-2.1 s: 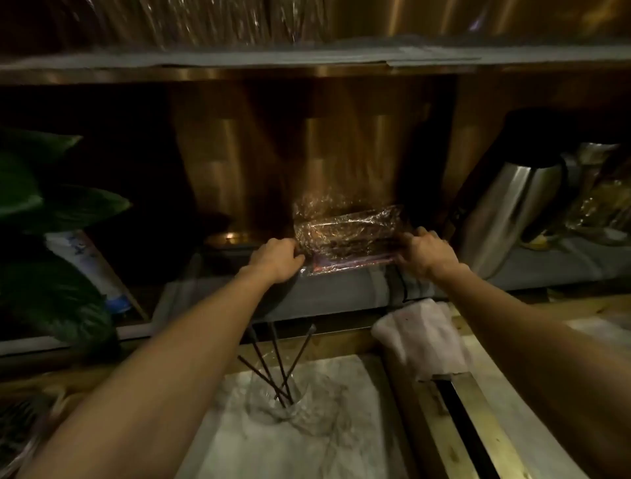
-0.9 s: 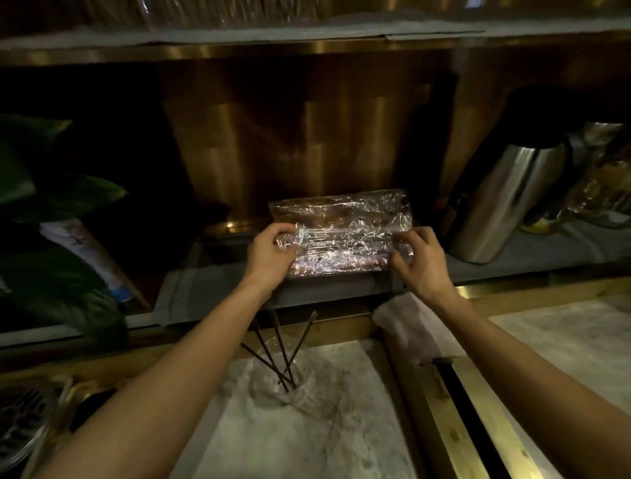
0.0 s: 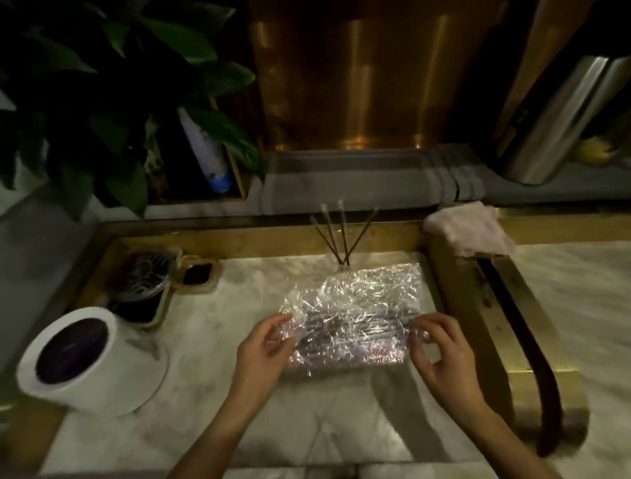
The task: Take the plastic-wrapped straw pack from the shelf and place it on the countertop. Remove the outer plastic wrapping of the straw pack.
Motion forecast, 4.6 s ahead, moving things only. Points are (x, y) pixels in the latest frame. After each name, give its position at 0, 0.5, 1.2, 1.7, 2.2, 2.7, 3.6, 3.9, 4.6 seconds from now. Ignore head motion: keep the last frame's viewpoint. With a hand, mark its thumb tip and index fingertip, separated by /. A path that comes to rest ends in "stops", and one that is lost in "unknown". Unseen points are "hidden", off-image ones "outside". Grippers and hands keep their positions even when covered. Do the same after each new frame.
clear plastic straw bag: (353, 319) (339, 361) (331, 361) (333, 345) (337, 340) (346, 356) (361, 343) (354, 336) (345, 331)
left hand: (296, 337)/(293, 316) (288, 371)/(291, 351) (255, 317)/(273, 306) (243, 274)/(254, 274) (250, 265)/(259, 273) (410, 300)/(415, 278) (423, 263)/(417, 258) (429, 225)/(425, 228) (346, 270)/(336, 251)
right hand: (408, 337)/(407, 325) (390, 378)/(384, 371) (415, 326)/(409, 306) (420, 281)/(415, 279) (419, 301)/(414, 296) (416, 295)/(409, 289) (425, 288)/(415, 284) (425, 283)/(419, 280) (424, 250)/(411, 249)

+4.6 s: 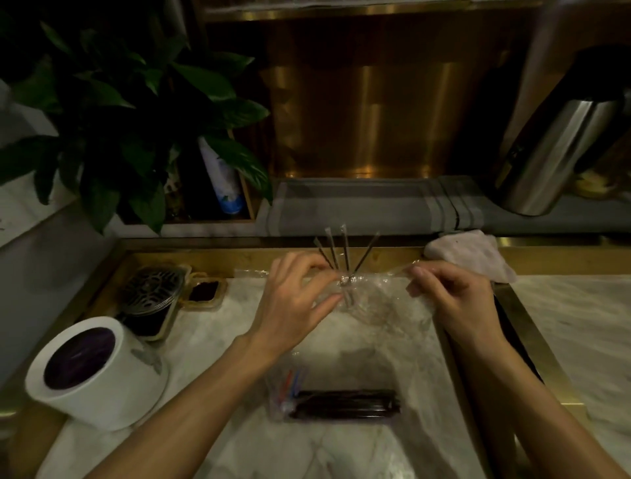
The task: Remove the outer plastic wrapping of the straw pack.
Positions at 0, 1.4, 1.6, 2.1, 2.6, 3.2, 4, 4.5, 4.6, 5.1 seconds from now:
clear plastic straw bag: (340, 348) (332, 351) (335, 353) (330, 351) (335, 342) (342, 331) (346, 338) (293, 304) (282, 299) (264, 311)
left hand: (343, 289)/(334, 270) (339, 269)/(337, 263) (315, 277)/(303, 250) (259, 274)/(255, 271) (257, 238)/(261, 240) (262, 236)/(264, 239) (343, 282)/(328, 289) (266, 239)/(251, 272) (256, 238)/(236, 260) (255, 242)/(265, 244)
right hand: (416, 271)/(405, 270) (411, 299)/(394, 284) (413, 295)/(397, 283) (416, 301)/(395, 290) (408, 306)/(401, 287) (311, 251)/(310, 240) (314, 241)/(321, 248) (343, 235)/(344, 243) (342, 246)/(345, 254) (324, 326)/(321, 334)

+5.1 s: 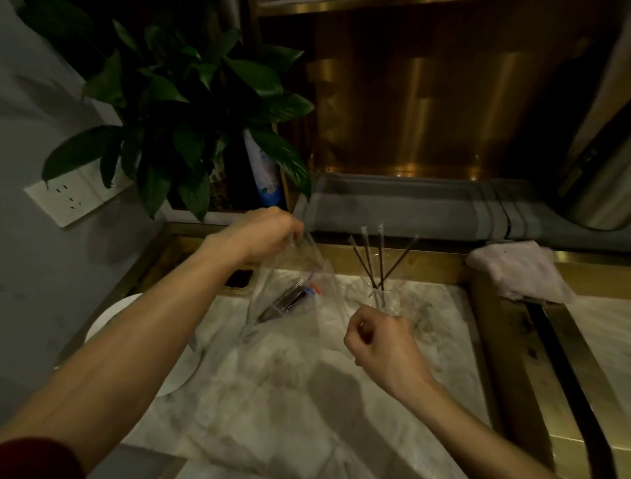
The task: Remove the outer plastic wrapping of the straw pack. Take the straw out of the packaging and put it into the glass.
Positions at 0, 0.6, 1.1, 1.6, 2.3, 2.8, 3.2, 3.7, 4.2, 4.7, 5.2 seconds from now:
clear plastic straw bag: (294, 306) (299, 316) (326, 331) (326, 323) (324, 318) (319, 321) (314, 326) (299, 323) (288, 330) (280, 341) (272, 343)
left hand: (291, 236)/(300, 240) (303, 256)/(308, 247) (342, 274)/(338, 267) (308, 300)/(311, 287) (302, 304)/(298, 298) (298, 311)/(295, 307) (304, 312)/(302, 304) (286, 319)/(277, 297) (298, 304)/(293, 310) (298, 317)/(302, 311) (279, 306)/(273, 304)
right hand: (352, 328)/(349, 336) (368, 283)/(366, 295) (357, 270)/(354, 276) (372, 287)/(374, 296) (370, 286)/(368, 299) (363, 286)/(359, 299) (360, 283)/(359, 293) (345, 267)/(348, 278) (344, 247)/(345, 251) (341, 252)/(342, 254) (332, 255)/(332, 257)

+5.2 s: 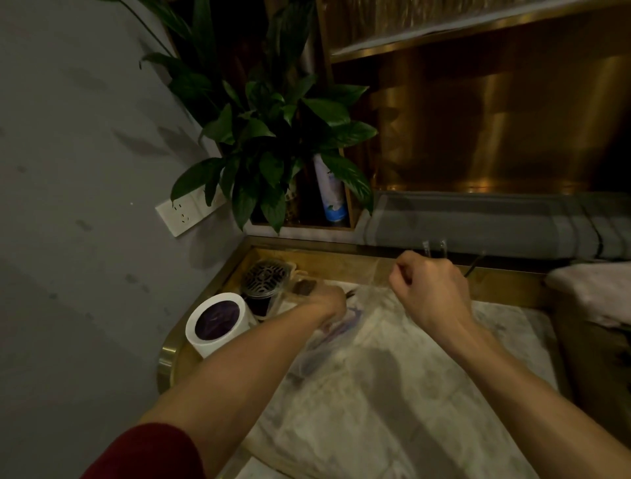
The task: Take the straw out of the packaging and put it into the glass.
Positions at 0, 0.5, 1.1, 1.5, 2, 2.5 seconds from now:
clear plastic straw bag: (335, 338) (332, 347) (361, 348) (387, 356) (405, 359) (374, 341)
bunch of dark wrapped straws: (335, 308) (337, 288) (396, 185) (438, 228) (450, 266) (443, 260)
left hand: (341, 310)/(336, 309) (373, 255)/(369, 271) (390, 135)/(407, 154) (445, 186)/(449, 202) (472, 236)/(468, 244) (453, 236)/(450, 235)
right hand: (392, 262)/(392, 264) (401, 262)/(403, 266) (440, 312)/(441, 319) (461, 336)/(460, 345) (472, 335)/(473, 345) (440, 302)/(444, 311)

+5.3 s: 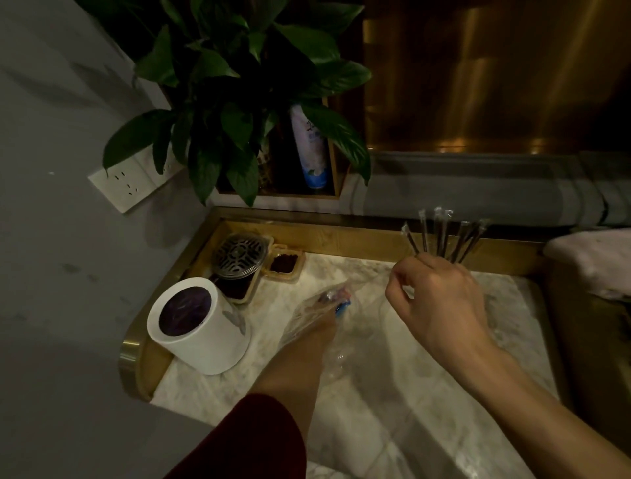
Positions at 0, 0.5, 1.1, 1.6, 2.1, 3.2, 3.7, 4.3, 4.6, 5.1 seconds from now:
clear plastic straw bag: (340, 331) (335, 330) (322, 343) (323, 351) (353, 345) (423, 354) (418, 352) (393, 347) (378, 350) (350, 340)
bunch of dark, blue and purple straws: (335, 306) (325, 315) (321, 305) (327, 301) (373, 219) (459, 233) (453, 244) (451, 240) stops
bunch of dark and red straws: hidden hidden hidden hidden (336, 338) hidden hidden (338, 361) (324, 372) (330, 359)
left hand: (342, 309)/(336, 301) (330, 328)/(326, 315) (347, 306)/(338, 296) (350, 286)/(350, 292) (374, 193)/(381, 208) (466, 207)/(464, 222) (463, 240)/(455, 241) (442, 238)/(439, 247) (444, 237)/(433, 227) (436, 336)/(442, 314)
right hand: (395, 277)/(399, 283) (383, 262)/(387, 270) (381, 247)/(386, 249) (385, 238)/(390, 238) (446, 277)/(453, 280) (500, 316)/(506, 328) (490, 313)/(500, 320) (481, 295)/(491, 308) (474, 291)/(487, 298) (451, 269)/(459, 275)

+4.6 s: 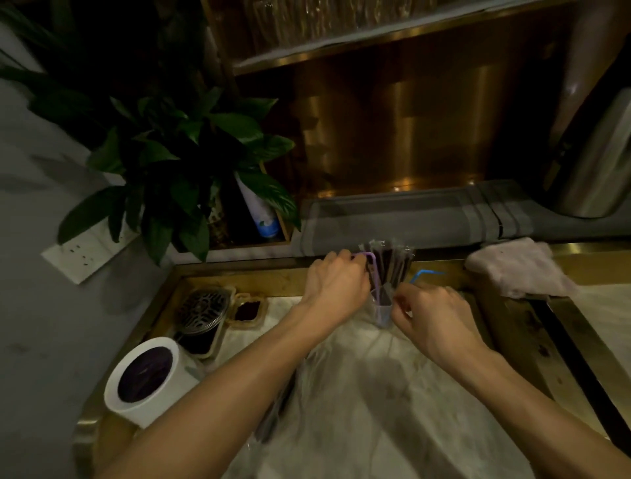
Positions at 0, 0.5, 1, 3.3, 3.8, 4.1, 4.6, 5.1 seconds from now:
clear plastic straw bag: (325, 375) (296, 369) (302, 366) (303, 351) (298, 350) (297, 351) (298, 349) (281, 363)
bunch of dark and red straws: (278, 405) (279, 390) (276, 403) hidden (305, 350) (305, 347) (305, 342) (279, 362)
left hand: (366, 266)/(360, 259) (360, 350)/(367, 331) (356, 350)/(358, 306) unknown
right hand: (397, 308)/(406, 312) (375, 292)/(382, 296) (365, 290)/(367, 290) (350, 308)/(352, 315) (347, 303)/(349, 311) (346, 304)/(348, 310) (333, 297)/(334, 301) (316, 291)/(319, 293)

